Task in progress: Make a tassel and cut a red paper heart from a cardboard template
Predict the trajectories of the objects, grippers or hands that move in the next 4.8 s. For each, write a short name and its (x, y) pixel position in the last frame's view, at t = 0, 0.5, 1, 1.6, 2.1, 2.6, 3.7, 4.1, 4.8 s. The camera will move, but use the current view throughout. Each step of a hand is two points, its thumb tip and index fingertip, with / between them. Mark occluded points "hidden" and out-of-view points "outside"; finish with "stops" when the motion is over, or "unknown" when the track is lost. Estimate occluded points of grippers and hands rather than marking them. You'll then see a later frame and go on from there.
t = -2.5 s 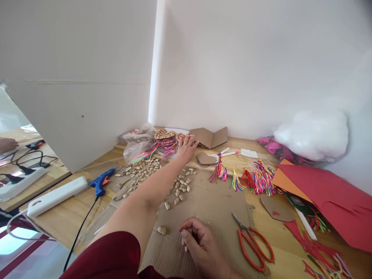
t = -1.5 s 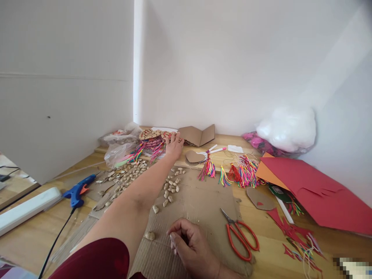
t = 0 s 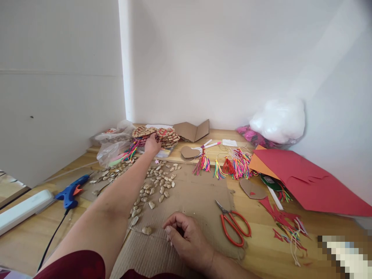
stack of cardboard hearts: (190, 153) (190, 153) (190, 153) (190, 153) (190, 153) (190, 153) (193, 152) (195, 152) (183, 138)
left hand: (160, 142)/(157, 135) (159, 141)/(155, 140) (157, 143)/(153, 139) (164, 147)/(154, 140) (167, 144)/(158, 138) (163, 144)/(156, 135) (191, 151)/(190, 147) (200, 160)/(196, 144) (180, 139)/(182, 132)

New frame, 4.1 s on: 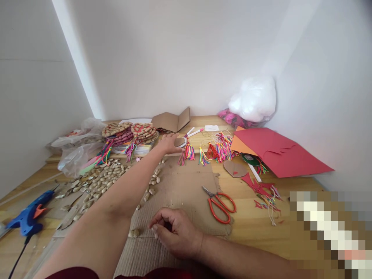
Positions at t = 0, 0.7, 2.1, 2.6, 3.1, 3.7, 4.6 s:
stack of cardboard hearts: (178, 143) (161, 129) (155, 201) (154, 204) (164, 190) (165, 145) (165, 147)
single cardboard heart: hidden (174, 144) (177, 142) (167, 130) hidden hidden (167, 229)
left hand: (184, 150)/(179, 134) (158, 130)/(159, 123) (178, 150)/(178, 136) (172, 139)/(166, 120) (192, 271)/(210, 258) (189, 248)/(191, 219) (155, 195)/(159, 186)
right hand: (155, 232)/(149, 232) (154, 230)/(151, 229) (162, 202)/(164, 205) (160, 206)/(163, 207) (167, 197)/(169, 187) (169, 142)/(169, 139) (195, 194)/(192, 191)

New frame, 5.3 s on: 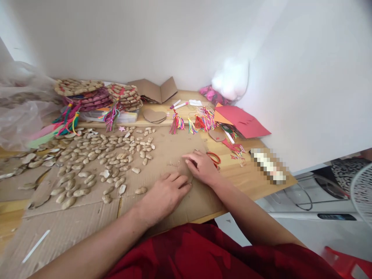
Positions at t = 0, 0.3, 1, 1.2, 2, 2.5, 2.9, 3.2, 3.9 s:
multicolored tassel with yellow top: (192, 126) (192, 126) (192, 126) (192, 126) (192, 126) (194, 126) (193, 120) (179, 156) (171, 189)
left hand: (185, 192)/(191, 189) (188, 190)/(191, 184) (162, 153)/(167, 146) (166, 162)/(174, 156) (161, 161)/(168, 153) (160, 159)/(168, 153) (161, 158)/(168, 152) (165, 154)/(169, 150) (175, 169)/(175, 170)
right hand: (188, 161)/(182, 156) (188, 161)/(184, 159) (197, 155)/(192, 153) (202, 147)/(197, 146) (198, 117)/(201, 114) (189, 120)/(191, 119) (190, 112)/(192, 112) (171, 148)/(176, 142) (171, 178)/(166, 164)

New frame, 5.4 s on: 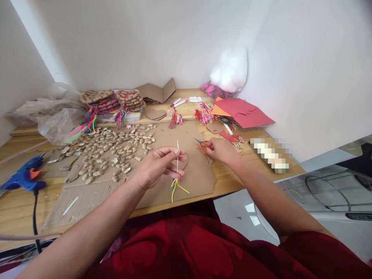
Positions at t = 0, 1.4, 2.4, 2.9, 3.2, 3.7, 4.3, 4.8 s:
multicolored tassel with yellow top: (176, 184) (179, 175) (181, 177) (180, 181) (179, 183) (172, 194) (173, 182) (172, 189)
red-handled scissors: (205, 146) (201, 166) (202, 151) (199, 162) (209, 154) (219, 145) (201, 141) (201, 141)
left hand: (182, 150)/(183, 154) (191, 149)/(189, 152) (196, 159)/(195, 159) (199, 168)/(198, 169) (195, 165)/(196, 163) (166, 167)/(172, 165) (168, 159)/(169, 154) (174, 167)/(172, 153)
right hand: (206, 148)/(210, 150) (208, 150)/(197, 173) (191, 157)/(190, 153) (191, 166)/(195, 168) (201, 158)/(202, 158) (217, 147)/(220, 152) (187, 158)/(186, 158) (164, 179)/(163, 177)

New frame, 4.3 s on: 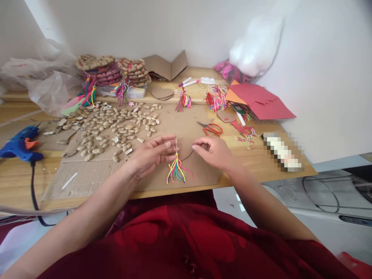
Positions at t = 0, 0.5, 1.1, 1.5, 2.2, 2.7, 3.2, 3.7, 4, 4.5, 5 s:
single cardboard heart: (183, 149) (183, 149) (183, 149) (183, 149) (181, 149) (182, 143) (182, 140) (181, 146) stops
multicolored tassel with yellow top: (177, 169) (175, 176) (177, 179) (180, 170) (175, 178) (175, 174) (175, 181) (174, 181) (175, 180) (174, 180) (174, 177)
left hand: (174, 144)/(176, 139) (181, 153)/(179, 138) (180, 155)/(185, 146) (181, 148)/(183, 139) (179, 152)/(181, 143) (179, 148)/(183, 141) (179, 158)/(183, 151) (177, 159)/(181, 154) (178, 158)/(181, 152) (178, 155)/(181, 149) (179, 152)/(182, 146)
right hand: (194, 146)/(193, 145) (168, 165)/(167, 163) (171, 185)/(170, 190) (175, 180)/(173, 181) (184, 156)/(183, 153) (185, 148)/(184, 143) (185, 146)/(186, 130) (184, 143)/(185, 136) (181, 134)/(180, 134) (191, 128)/(189, 131) (232, 133)/(228, 127)

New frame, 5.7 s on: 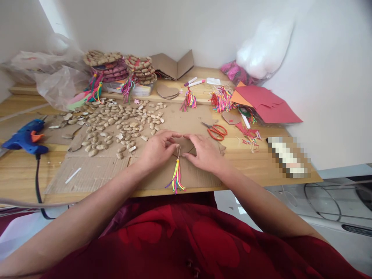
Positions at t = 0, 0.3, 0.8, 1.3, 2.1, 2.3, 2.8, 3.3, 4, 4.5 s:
single cardboard heart: (184, 146) (184, 149) (179, 150) (179, 148) (177, 148) (176, 149) (176, 148) (174, 145) stops
multicolored tassel with yellow top: (177, 176) (177, 175) (177, 177) (177, 176) (170, 175) (169, 173) (169, 170) (169, 171) (175, 180) (177, 176)
left hand: (177, 145)/(181, 137) (170, 158)/(179, 157) (168, 164)/(180, 160) (180, 162)/(173, 162) (178, 163)/(174, 164) (177, 164)/(174, 166) (176, 164)/(174, 163) (175, 166)/(173, 168) (179, 167)/(179, 169) (172, 159)/(178, 157)
right hand: (183, 154)/(183, 138) (185, 154)/(181, 142) (182, 150)/(175, 151) (182, 153)/(178, 153) (181, 159)/(180, 159) (181, 163)/(180, 161) (178, 160)/(179, 161) (180, 157)/(181, 158) (179, 150)/(179, 151) (179, 149)/(180, 150)

